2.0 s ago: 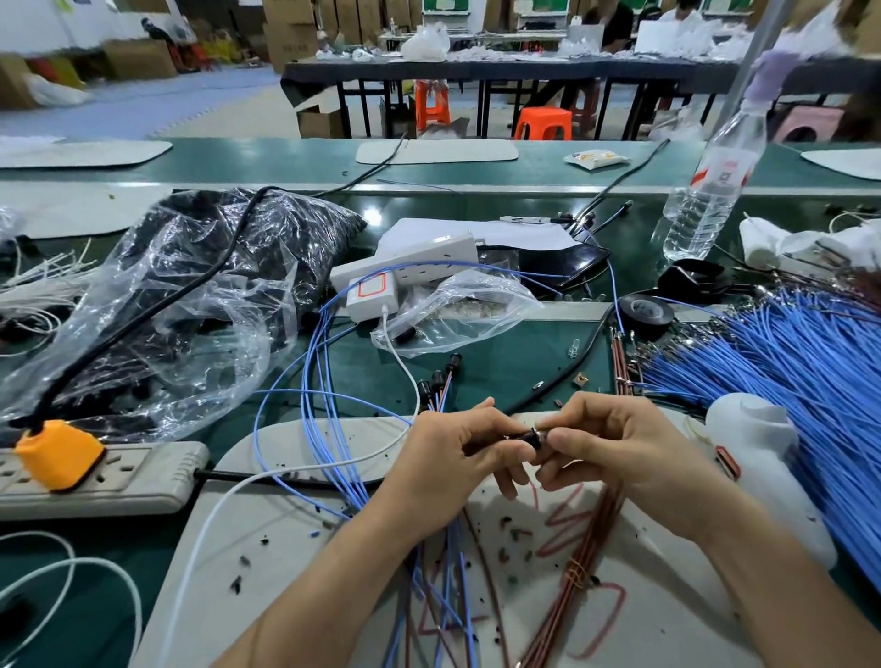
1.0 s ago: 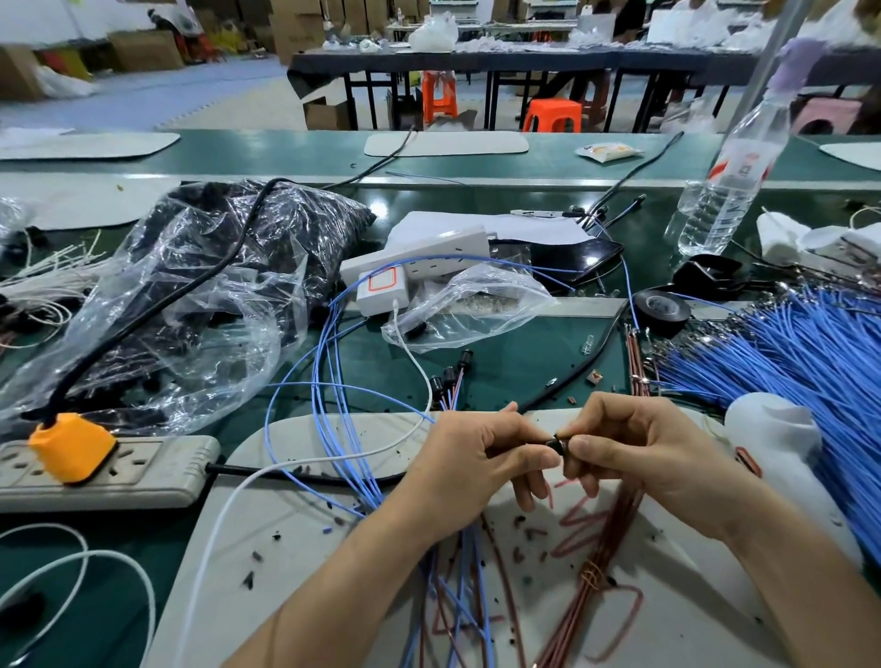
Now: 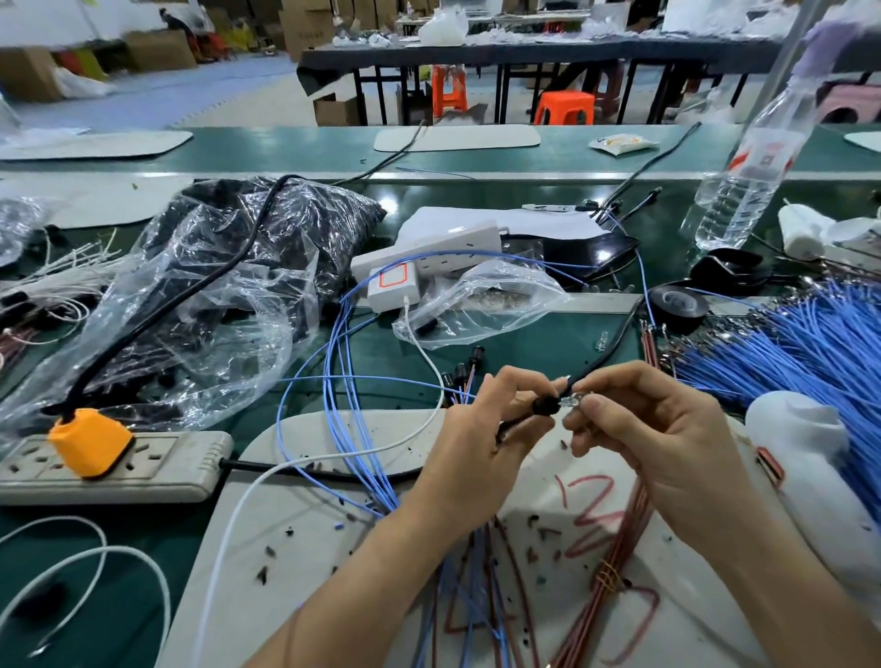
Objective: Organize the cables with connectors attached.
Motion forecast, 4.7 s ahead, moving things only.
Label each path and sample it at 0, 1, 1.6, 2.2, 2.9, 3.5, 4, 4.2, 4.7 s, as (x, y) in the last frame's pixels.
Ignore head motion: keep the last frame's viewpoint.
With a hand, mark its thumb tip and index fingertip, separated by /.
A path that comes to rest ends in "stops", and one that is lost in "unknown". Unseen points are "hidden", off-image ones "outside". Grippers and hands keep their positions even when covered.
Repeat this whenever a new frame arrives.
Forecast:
black connector with blue and brown wires: (544, 405) (562, 431) (562, 430) (576, 424) (578, 354) (472, 396) hidden hidden hidden
small clear insert: (570, 401) (577, 427) hidden hidden hidden hidden hidden hidden hidden
left hand: (545, 415)/(551, 401) (556, 436)/(552, 421) (567, 437)/(553, 431) (579, 430)/(595, 411) (441, 542)/(457, 537) (378, 541)/(398, 530) (283, 359)/(279, 360) (283, 402)/(284, 394) (315, 357)/(322, 358)
right hand: (588, 406)/(574, 396) (577, 432)/(580, 434) (576, 431)/(579, 435) (609, 414)/(537, 428) (578, 334)/(584, 332) (476, 415)/(465, 392) (352, 392)/(352, 351) (349, 405)/(361, 416) (319, 349)/(305, 381)

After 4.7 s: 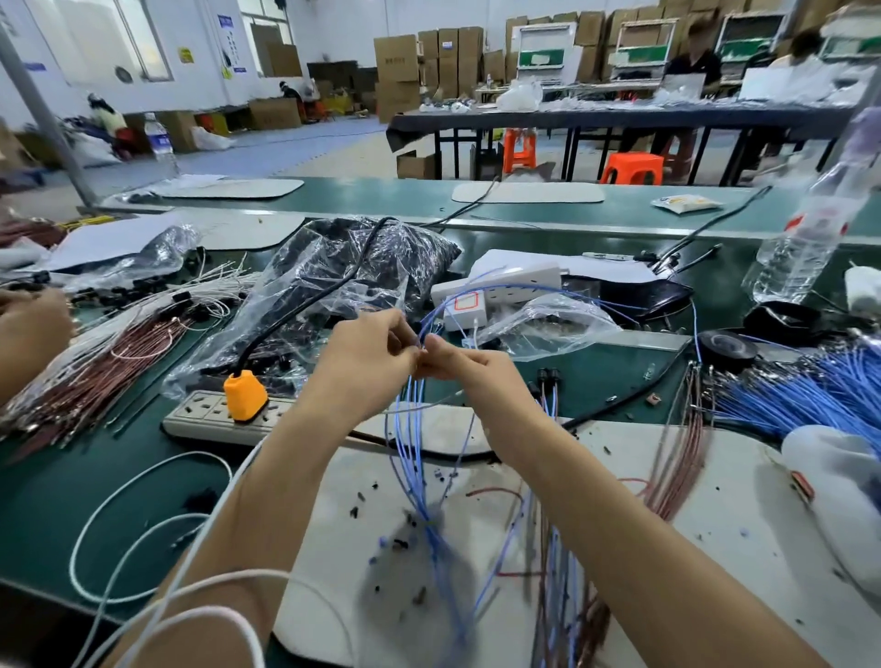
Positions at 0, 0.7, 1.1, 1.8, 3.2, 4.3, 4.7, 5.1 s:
black cylindrical connector: hidden hidden hidden hidden (557, 412) (574, 412) (578, 418) (586, 422)
single blue wire: (429, 355) (641, 286) (685, 351) (702, 390) (717, 391) (714, 391) (712, 393) (713, 414)
left hand: (413, 347)/(418, 348) (408, 380)/(405, 373) (300, 360)/(294, 354) (340, 338)/(339, 341) (550, 424)/(569, 405) (577, 420)/(583, 397) (584, 427)/(593, 402) (595, 433)/(590, 396)
right hand: (419, 339)/(406, 362) (709, 249)/(659, 241) (688, 316)/(645, 325) (714, 356)/(656, 356) (652, 398)/(661, 389) (650, 391)/(660, 389) (645, 394)/(652, 388) (595, 421)/(602, 413)

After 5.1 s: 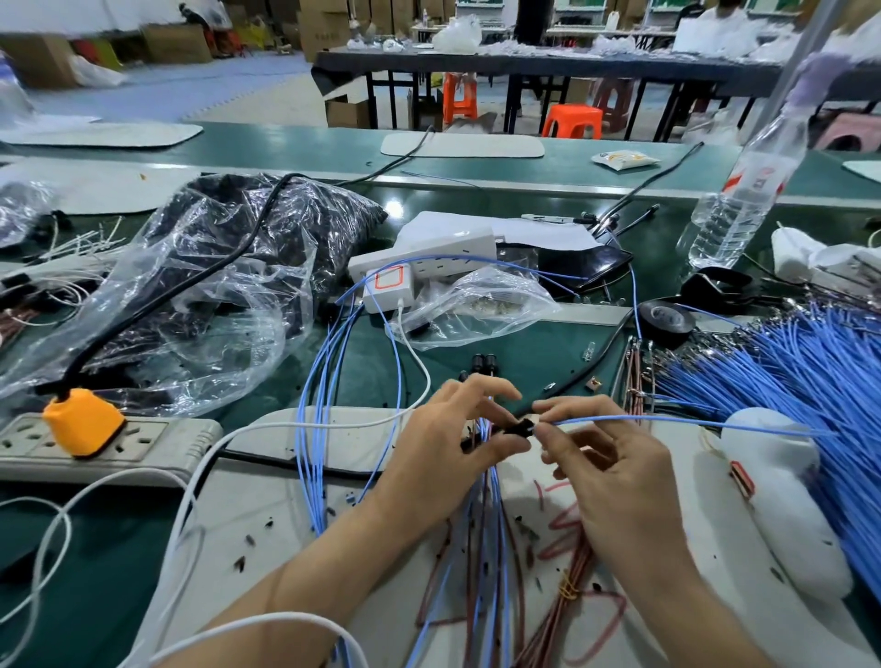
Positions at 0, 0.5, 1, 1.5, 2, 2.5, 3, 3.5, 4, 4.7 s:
black cylindrical connector: (520, 428) (533, 418) (665, 371) (546, 429) (544, 426) (547, 426) (534, 429) (583, 522) (584, 521) (592, 542)
single blue wire: (661, 419) (674, 410) (592, 356) (403, 365) (397, 364) (401, 362) (398, 358) (443, 367) stops
left hand: (531, 439)/(525, 398) (500, 424)/(509, 428) (362, 343)/(334, 323) (546, 424)/(543, 403) (529, 427)/(532, 412) (526, 425)/(530, 415) (542, 437)/(543, 417) (586, 525)/(618, 501) (582, 527)/(611, 502) (592, 545)/(615, 524)
right hand: (531, 426)/(538, 422) (533, 425)/(542, 404) (689, 363)/(695, 366) (525, 435)/(542, 422) (524, 435)/(539, 416) (536, 434)/(544, 419) (606, 420)/(634, 432) (633, 431)/(643, 403) (629, 429)/(646, 402) (710, 368)/(721, 361)

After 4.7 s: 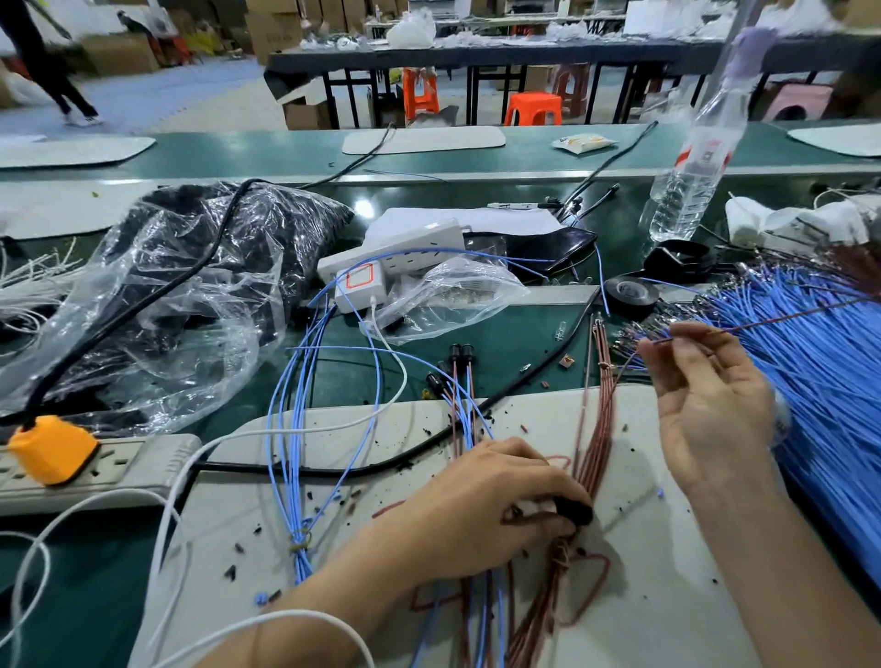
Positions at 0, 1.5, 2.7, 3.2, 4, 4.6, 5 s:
black cylindrical connector: (573, 511) (529, 431) (515, 421) (506, 418) (340, 367) (475, 373) (449, 348)
single blue wire: (416, 359) (382, 357) (372, 357) (371, 361) (383, 348) (356, 353) (339, 349)
single brown wire: (750, 325) (685, 303) (615, 295) (612, 377) (420, 466) (482, 446) (505, 428)
left hand: (573, 513)/(593, 492) (526, 436)/(536, 413) (521, 431)/(528, 400) (518, 425)/(519, 397) (338, 340)/(345, 323) (487, 394)/(491, 361) (463, 367)/(457, 329)
right hand: (670, 334)/(679, 326) (638, 340)/(609, 348) (569, 365)/(542, 375) (519, 408)/(508, 383) (534, 633)/(474, 611) (479, 437)/(484, 440) (494, 442)/(512, 450)

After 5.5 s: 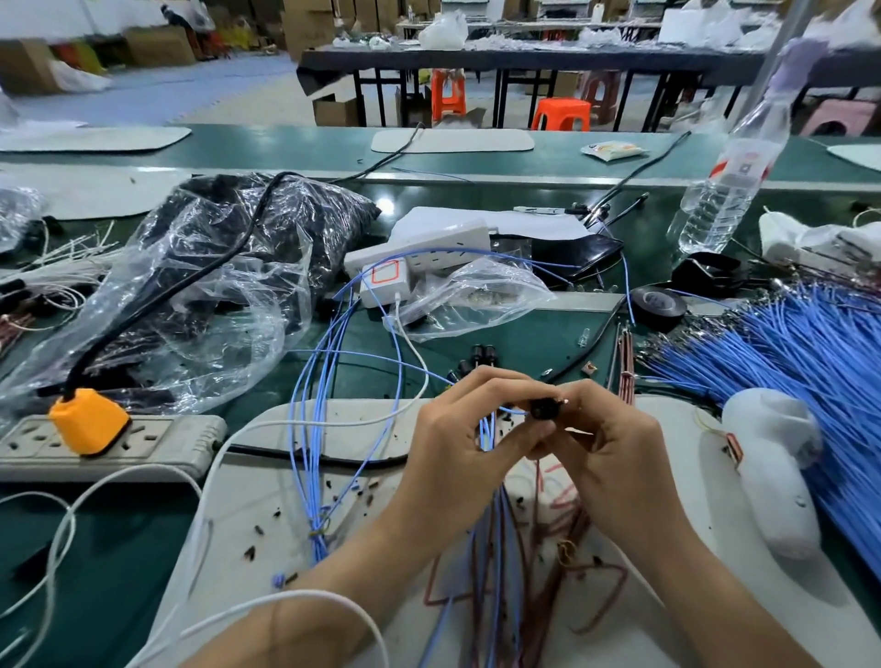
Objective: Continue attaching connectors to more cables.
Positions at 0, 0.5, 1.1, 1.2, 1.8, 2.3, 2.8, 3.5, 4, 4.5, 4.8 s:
black cylindrical connector: (544, 409) (543, 413) (549, 422) (548, 423) (544, 417) (544, 424) (476, 362) (470, 358) (498, 381) (510, 401) (509, 402)
single blue wire: (392, 359) (392, 360) (395, 363) (395, 364) (395, 363) (392, 362) (366, 343) (358, 340) (386, 346) (397, 348) (397, 349)
single brown wire: (537, 482) (539, 486) (539, 491) (539, 493) (539, 492) (538, 491) (510, 469) (503, 458) (518, 484) stops
small clear insert: hidden hidden hidden hidden hidden hidden hidden hidden (533, 373) (528, 391) (528, 396)
left hand: (547, 417)/(554, 384) (547, 422)/(552, 392) (551, 427)/(558, 401) (551, 428)/(557, 402) (543, 418)/(548, 393) (547, 428)/(548, 407) (493, 368)/(484, 356) (481, 362)/(478, 350) (505, 392)/(506, 372) (520, 409)/(520, 389) (518, 414)/(518, 394)
right hand: (533, 427)/(534, 418) (535, 422)/(525, 410) (534, 423)/(522, 417) (536, 422)/(519, 417) (520, 430)/(503, 409) (528, 421)/(509, 420) (507, 310)/(479, 298) (446, 284)/(456, 286) (533, 383)/(529, 360) (529, 399)/(520, 367) (529, 399)/(522, 366)

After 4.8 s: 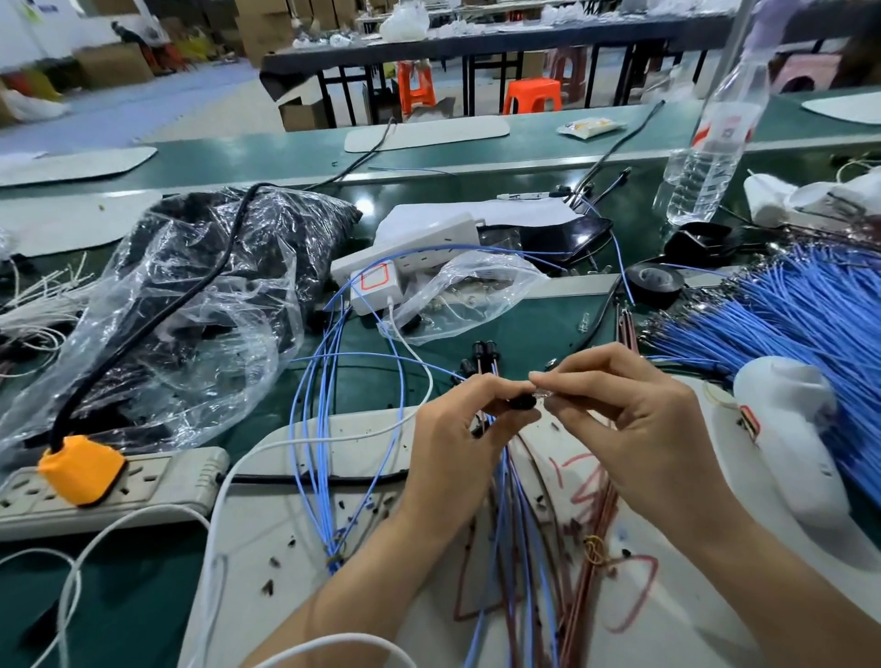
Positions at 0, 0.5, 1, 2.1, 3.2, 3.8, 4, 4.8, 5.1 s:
black cylindrical connector: (522, 401) (524, 406) (528, 403) (539, 422) (543, 425) (541, 428) (533, 429) hidden hidden
single blue wire: (399, 358) (393, 361) (378, 370) (376, 379) (382, 381) (378, 386) (372, 384) hidden hidden
single brown wire: (544, 489) (545, 490) (559, 490) (558, 488) (572, 500) (572, 501) hidden hidden hidden
left hand: (532, 411)/(530, 392) (542, 407)/(538, 392) (542, 406)/(537, 395) (555, 426)/(553, 415) (551, 422)/(544, 428) (548, 427)/(545, 418) (564, 441)/(558, 409) (354, 423)/(367, 435) (370, 380)/(354, 378)
right hand: (543, 397)/(533, 364) (556, 416)/(550, 405) (552, 405)/(544, 386) (559, 421)/(553, 424) (560, 434)/(567, 430) (562, 429)/(570, 430) (548, 411)/(554, 411) (447, 339)/(464, 312) (418, 416)/(417, 375)

